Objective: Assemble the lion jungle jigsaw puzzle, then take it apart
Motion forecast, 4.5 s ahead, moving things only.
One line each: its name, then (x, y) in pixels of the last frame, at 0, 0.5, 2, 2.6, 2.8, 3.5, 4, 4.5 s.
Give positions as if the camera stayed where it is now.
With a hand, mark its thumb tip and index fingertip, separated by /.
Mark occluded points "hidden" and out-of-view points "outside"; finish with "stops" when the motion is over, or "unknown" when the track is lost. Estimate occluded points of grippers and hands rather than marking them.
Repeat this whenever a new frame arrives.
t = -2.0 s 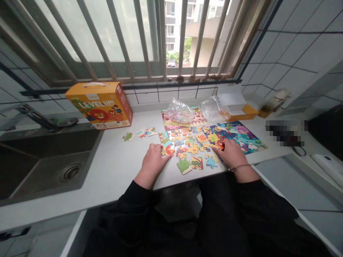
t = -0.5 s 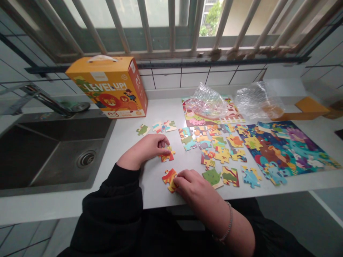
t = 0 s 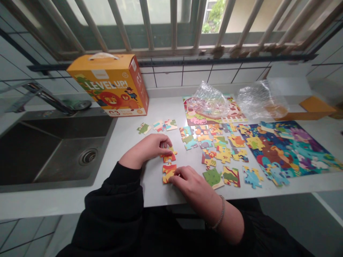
lion body corner puzzle piece: (237, 141) (237, 141) (237, 141) (237, 141) (237, 141) (234, 139) (212, 147) (181, 165)
right hand: (176, 184)/(171, 182) (175, 184)/(168, 181) (172, 179)/(169, 172) (198, 159)/(197, 159) (245, 139)/(247, 139) (228, 142)/(237, 144) (212, 154)/(209, 144) (181, 174)/(177, 174)

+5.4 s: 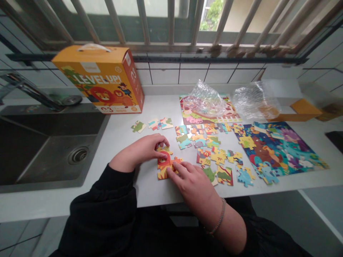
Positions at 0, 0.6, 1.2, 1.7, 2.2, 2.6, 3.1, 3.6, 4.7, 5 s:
lion body corner puzzle piece: (177, 165) (177, 163) (177, 164) (177, 166) (179, 174) stops
lion cub and trunk puzzle piece: (204, 156) (204, 156) (204, 156) (204, 156) (203, 155) (203, 154) (200, 151) (180, 155) (176, 156) (175, 155)
left hand: (166, 156)/(167, 148) (167, 155)/(166, 147) (168, 154)/(167, 147) (167, 157)/(168, 149) (166, 159)/(168, 149) (166, 160)/(169, 150) (166, 162)/(169, 152) stops
right hand: (176, 179)/(167, 170) (170, 179)/(167, 170) (170, 179)/(167, 169) (165, 196)/(167, 174) (197, 165)/(194, 157) (205, 163)/(204, 154) (201, 150)/(206, 154) (180, 157)/(182, 154) (175, 160)/(175, 160) (174, 160)/(174, 161)

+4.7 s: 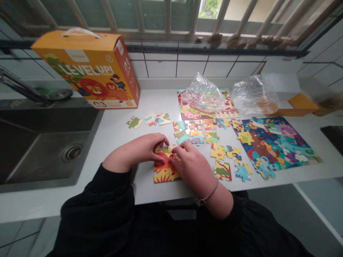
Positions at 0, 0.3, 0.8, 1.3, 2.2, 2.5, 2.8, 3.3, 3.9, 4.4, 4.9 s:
lion face puzzle piece: (161, 157) (161, 157) (180, 163) stops
lion cub and trunk puzzle piece: (174, 153) (173, 152) (194, 159) stops
green treetop corner puzzle piece: (206, 174) (206, 174) (206, 174) (206, 174) (206, 174) (206, 174) (207, 174) (220, 183) (282, 150) (287, 150) (287, 150)
teal and green puzzle piece: (182, 136) (182, 136) (182, 136) (183, 135) (169, 130) (170, 128) stops
left hand: (163, 160)/(167, 149) (162, 160)/(166, 148) (168, 145)/(168, 143) (180, 145)/(181, 146) (167, 140)/(162, 141) (169, 159)/(166, 151) (172, 160)/(167, 152) (180, 161)/(174, 152) (191, 162)/(186, 154) (186, 154)/(182, 151) (157, 127)/(153, 124)
right hand: (173, 157)/(173, 156) (171, 157)/(172, 158) (193, 196)/(200, 207) (222, 180)/(221, 191) (218, 179)/(223, 194) (216, 176)/(223, 192) (204, 184)/(205, 175) (229, 199)/(217, 194) (278, 154)/(274, 150) (237, 169)/(234, 169) (216, 179)/(219, 192)

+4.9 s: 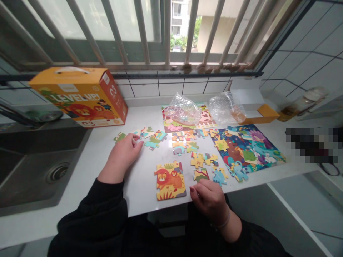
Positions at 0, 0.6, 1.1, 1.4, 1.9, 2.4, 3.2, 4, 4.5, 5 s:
blue and yellow puzzle piece: (179, 151) (179, 151) (179, 151) (179, 151) (179, 151) (178, 149) (171, 146) stops
yellow leopard puzzle piece: (197, 160) (197, 160) (197, 160) (197, 160) (197, 160) (197, 160) (195, 157) (207, 142) stops
left hand: (141, 142)/(138, 140) (145, 136)/(149, 133) (144, 135)/(148, 130) (143, 131)/(141, 126) (154, 137)/(154, 136) (176, 161)/(182, 157) (170, 153)/(171, 156) (172, 158)/(169, 158) (172, 165)/(166, 166) (169, 158)/(164, 163)
right hand: (192, 187)/(196, 199) (192, 187)/(196, 200) (191, 187)/(196, 200) (191, 187)/(195, 200) (191, 189)/(196, 201) (189, 177)/(187, 164) (197, 161)/(193, 153) (213, 158)/(212, 156) (181, 204)/(181, 199) (198, 187)/(195, 177)

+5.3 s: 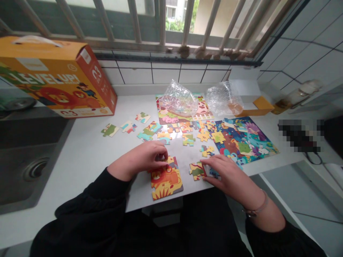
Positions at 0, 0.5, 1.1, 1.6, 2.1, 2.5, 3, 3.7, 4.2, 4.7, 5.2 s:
tree branch puzzle piece: (197, 170) (196, 167) (166, 151) stops
teal and green puzzle piece: (146, 135) (146, 135) (135, 135) (125, 136) stops
teal, green and orange puzzle piece: (154, 128) (154, 128) (149, 122) (147, 121) stops
orange and gray puzzle piece: (174, 128) (174, 128) (174, 128) (174, 128) (174, 128) (174, 128) (174, 128) (166, 130) (160, 137) (159, 133) (166, 133)
left hand: (168, 165)/(164, 163) (164, 154)/(165, 156) (155, 144)/(161, 141) (157, 144)/(158, 140) (165, 154)/(166, 150) (164, 156)/(165, 152) (162, 147)/(162, 147) (150, 138)/(151, 139) (158, 136)/(159, 133) (158, 135)/(150, 132) (155, 137)/(154, 135)
right hand: (206, 175)/(200, 164) (203, 172)/(197, 164) (172, 158)/(168, 153) (173, 156)/(167, 156) (174, 157)/(170, 156) (173, 157)/(170, 160) (180, 150)/(175, 149) (172, 135)/(171, 131) (162, 141)/(156, 138) (147, 174)/(151, 176) (242, 153)/(239, 147)

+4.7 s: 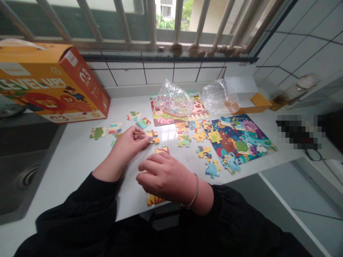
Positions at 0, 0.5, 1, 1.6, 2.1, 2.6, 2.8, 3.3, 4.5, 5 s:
lion face puzzle piece: (151, 178) (151, 178) (151, 178) (151, 178) (151, 178) (151, 178) (151, 178) (151, 178) (151, 178) (154, 170)
orange and yellow grass puzzle piece: (154, 199) (154, 199) (154, 199) (154, 199) (154, 199) (154, 199) (154, 199) (154, 199) (154, 199) (157, 188)
lion body corner puzzle piece: (170, 188) (170, 188) (170, 188) (170, 188) (170, 188) (170, 188) (170, 188) (170, 188) (170, 188) (172, 180)
lion cub and trunk puzzle piece: (166, 170) (166, 170) (166, 170) (166, 170) (166, 170) (166, 170) (166, 170) (166, 170) (166, 170) (168, 163)
green treetop corner puzzle piece: (242, 146) (243, 147) (248, 146) (161, 132) (158, 140) (156, 138) (156, 141) (159, 142) (161, 144) (163, 139)
orange and gray puzzle piece: (153, 136) (160, 136) (160, 136) (149, 134) hidden hidden hidden (140, 131) (142, 133) (144, 134)
left hand: (152, 138)/(144, 135) (149, 140)/(148, 138) (157, 148)/(159, 149) (149, 142)/(152, 141) (151, 141)/(153, 135) (152, 139)/(152, 135) (151, 138)/(153, 135) (153, 144)/(155, 139) (142, 140)/(142, 132) (142, 141)/(142, 137)
right hand: (140, 180)/(144, 182) (240, 153)/(237, 147) (244, 150)/(249, 150) (162, 131)/(162, 126) (161, 138)/(157, 133) (157, 137)/(165, 136) (159, 140)/(158, 132) (163, 142)/(161, 135) (160, 150)/(157, 141) (165, 141)/(163, 134)

